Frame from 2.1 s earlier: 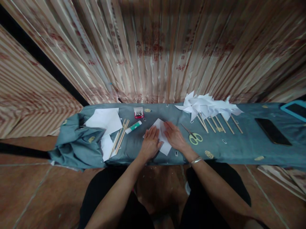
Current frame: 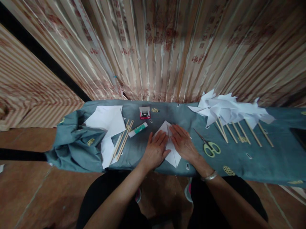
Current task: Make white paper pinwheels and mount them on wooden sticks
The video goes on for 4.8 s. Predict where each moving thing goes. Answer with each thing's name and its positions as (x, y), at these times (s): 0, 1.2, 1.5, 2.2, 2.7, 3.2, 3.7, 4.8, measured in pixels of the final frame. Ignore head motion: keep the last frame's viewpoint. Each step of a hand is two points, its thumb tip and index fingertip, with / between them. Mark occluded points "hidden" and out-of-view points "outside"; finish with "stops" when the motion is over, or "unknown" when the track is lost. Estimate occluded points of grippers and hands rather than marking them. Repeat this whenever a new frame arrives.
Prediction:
white paper square with diagonal cuts: (169, 142) (178, 146) (178, 146) (178, 146) (176, 146) stops
left hand: (170, 150)/(169, 138) (166, 146)/(163, 133) (162, 145)/(159, 134) (158, 147)/(156, 135) (178, 158)/(174, 142) (166, 141)/(166, 129) (137, 119)/(140, 118) (139, 119)/(142, 119)
right hand: (172, 137)/(169, 128) (204, 133)/(199, 127) (215, 140)/(209, 134) (213, 137)/(209, 129) (179, 142)/(175, 133) (176, 137)/(173, 128) (171, 133)/(167, 125) (173, 135)/(171, 128)

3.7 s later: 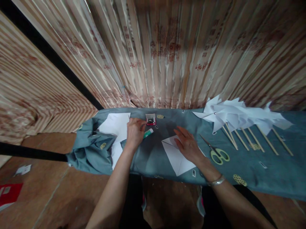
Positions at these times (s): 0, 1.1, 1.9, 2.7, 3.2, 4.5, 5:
green and white glue stick: (148, 133) (149, 132) (147, 134) (175, 137) (192, 130) (195, 142) (192, 144)
white glue stick cap: hidden hidden hidden (166, 140) (160, 136) (156, 136) (156, 136)
left hand: (143, 125)/(146, 124) (145, 126)/(148, 125) (149, 136)/(148, 131) (175, 142)/(174, 137) (164, 138)/(162, 134) (185, 171)/(186, 157) (185, 171)/(186, 157)
right hand: (176, 139)/(172, 131) (178, 140)/(176, 134) (178, 140)/(176, 134) (179, 133)/(175, 134) (193, 127)/(190, 131) (187, 145)/(188, 143) (184, 148)/(186, 144)

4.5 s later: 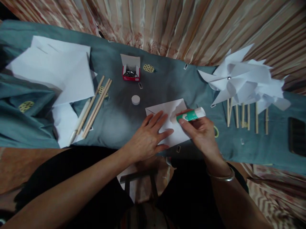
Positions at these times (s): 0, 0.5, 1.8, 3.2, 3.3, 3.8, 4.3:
green and white glue stick: (191, 116) (185, 117) (180, 118) (185, 116) (185, 116) (182, 116) (180, 117)
right hand: (180, 120)/(181, 115) (174, 122)/(177, 117) (171, 124)/(172, 120) (175, 122)/(177, 117) (174, 122)/(177, 117) (172, 121)/(174, 116) (170, 124)/(172, 118)

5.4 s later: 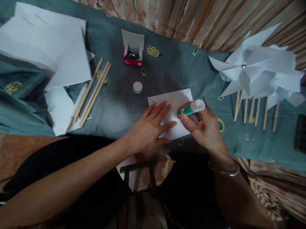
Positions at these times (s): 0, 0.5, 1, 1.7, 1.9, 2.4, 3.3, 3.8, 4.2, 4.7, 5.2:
green and white glue stick: (191, 109) (220, 91) (199, 93) (185, 94) (184, 96) (182, 96) (168, 103) (139, 80) (137, 79) (140, 78) (140, 78)
white glue stick cap: (138, 87) (138, 87) (136, 87) (160, 89) (162, 91) (161, 93) (151, 102) (127, 82) (123, 83) (125, 81) (125, 81)
left hand: (169, 142)/(175, 124) (170, 141)/(177, 122) (135, 93)/(141, 80) (167, 94)/(160, 84) (168, 96)/(162, 86) (167, 98)/(162, 87) (164, 108)/(162, 98) (132, 83)/(134, 76) (114, 84)/(118, 79) (113, 92)/(118, 92) (156, 134)/(166, 127)
right hand: (179, 116)/(181, 110) (220, 88)/(217, 90) (212, 86)/(200, 90) (199, 92)/(196, 90) (197, 93)/(195, 93) (194, 94)/(192, 94) (174, 104)/(173, 99) (179, 105)/(177, 98) (186, 107)/(180, 103) (184, 108)/(179, 105) (191, 120)/(181, 115)

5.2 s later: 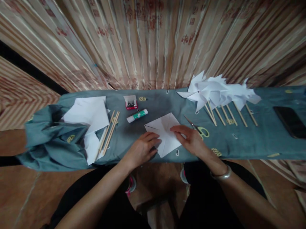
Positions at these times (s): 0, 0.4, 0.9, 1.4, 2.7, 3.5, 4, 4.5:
left hand: (157, 150)/(162, 143) (156, 148)/(162, 144) (159, 141)/(161, 141) (161, 137)/(161, 137) stops
right hand: (177, 133)/(170, 132) (180, 145)/(170, 142) (178, 144)/(170, 142) (176, 142)/(170, 141) (174, 139)/(167, 133) (171, 138)/(166, 137) (169, 138)/(165, 135) (180, 125)/(177, 116)

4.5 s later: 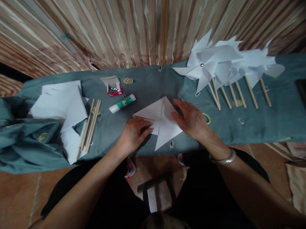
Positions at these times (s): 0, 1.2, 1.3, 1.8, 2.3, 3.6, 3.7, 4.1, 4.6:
white paper square with diagonal cuts: (161, 121) (149, 123) (148, 124) (147, 123) stops
left hand: (152, 129)/(153, 127) (146, 145)/(149, 142) (145, 145)/(148, 141) (143, 143)/(147, 136) (143, 144)/(149, 138) stops
right hand: (174, 112)/(171, 101) (172, 134)/(161, 132) (169, 138)/(158, 134) (152, 135)/(150, 135) (149, 131)/(150, 132) (153, 131)/(145, 128) (153, 131)/(145, 128) (150, 132)/(143, 130) (154, 123)/(145, 119)

